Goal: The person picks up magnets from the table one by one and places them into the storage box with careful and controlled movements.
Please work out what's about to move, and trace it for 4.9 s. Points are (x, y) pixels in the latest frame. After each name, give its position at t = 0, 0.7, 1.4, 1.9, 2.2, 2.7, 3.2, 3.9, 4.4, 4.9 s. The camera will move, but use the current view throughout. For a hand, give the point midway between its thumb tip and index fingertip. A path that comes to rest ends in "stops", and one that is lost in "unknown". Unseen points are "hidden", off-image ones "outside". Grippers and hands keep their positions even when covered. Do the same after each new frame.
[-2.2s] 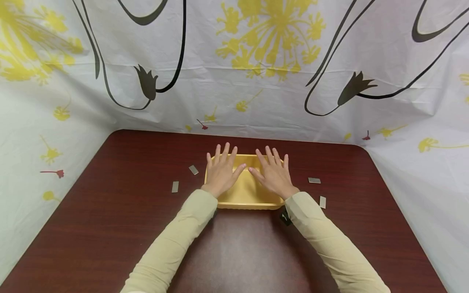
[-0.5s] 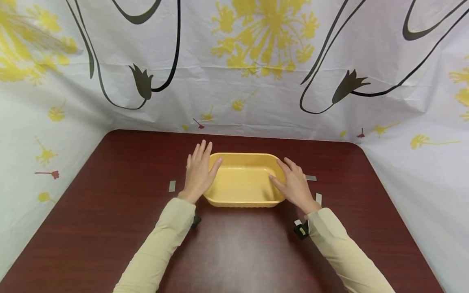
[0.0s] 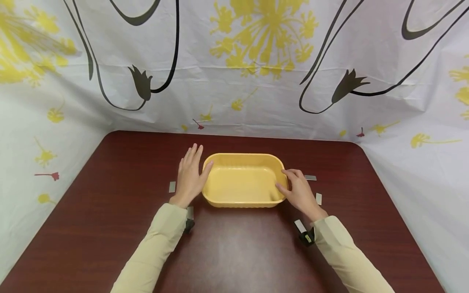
right hand: (284, 178) (283, 183) (285, 187) stops

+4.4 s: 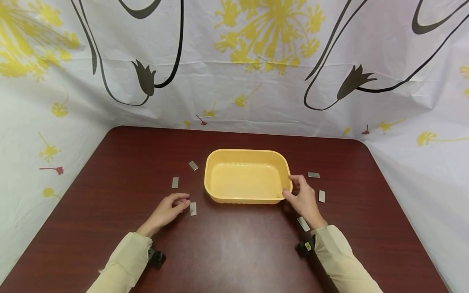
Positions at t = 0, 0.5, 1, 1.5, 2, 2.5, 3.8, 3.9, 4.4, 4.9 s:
small silver rectangular magnet: (193, 209) (193, 209) (193, 209) (193, 209) (193, 209) (192, 209) (190, 205) (189, 205) (188, 202) (182, 197)
left hand: (194, 199) (195, 203) (197, 207) (198, 208) (198, 209) (197, 210) (194, 203) (194, 202) (192, 199) (187, 195)

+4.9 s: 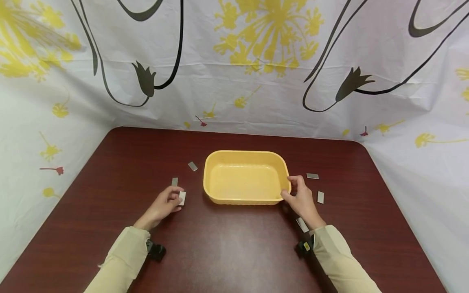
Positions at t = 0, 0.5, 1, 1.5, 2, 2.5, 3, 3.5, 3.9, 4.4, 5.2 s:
small silver rectangular magnet: (182, 198) (182, 197) (185, 197) (189, 195) (197, 190) (205, 184) (216, 178) (226, 173) (229, 171) (233, 170) (240, 168)
left hand: (186, 195) (186, 196) (189, 196) (194, 194) (202, 188) (210, 182) (221, 177) (230, 171) (234, 169) (238, 169) (245, 167)

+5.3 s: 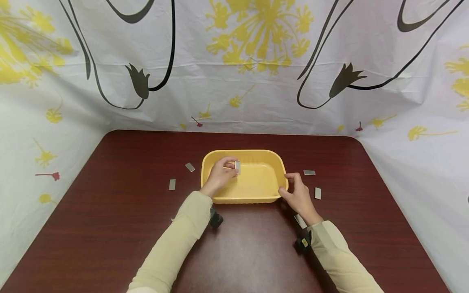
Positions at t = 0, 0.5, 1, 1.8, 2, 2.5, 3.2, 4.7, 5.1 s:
small silver rectangular magnet: (237, 168) (242, 169) (244, 174) (242, 176) stops
left hand: (242, 166) (247, 168) (248, 173) (247, 173) (247, 172) (246, 172) (245, 169) (233, 166) (221, 162)

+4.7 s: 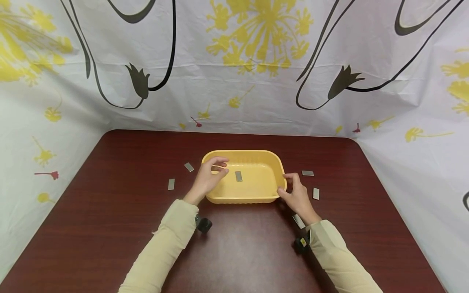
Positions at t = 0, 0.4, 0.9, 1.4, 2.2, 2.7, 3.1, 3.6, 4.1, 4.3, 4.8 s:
left hand: (232, 166) (221, 162) (207, 164) (200, 168) (181, 176) (177, 179) (176, 182) stops

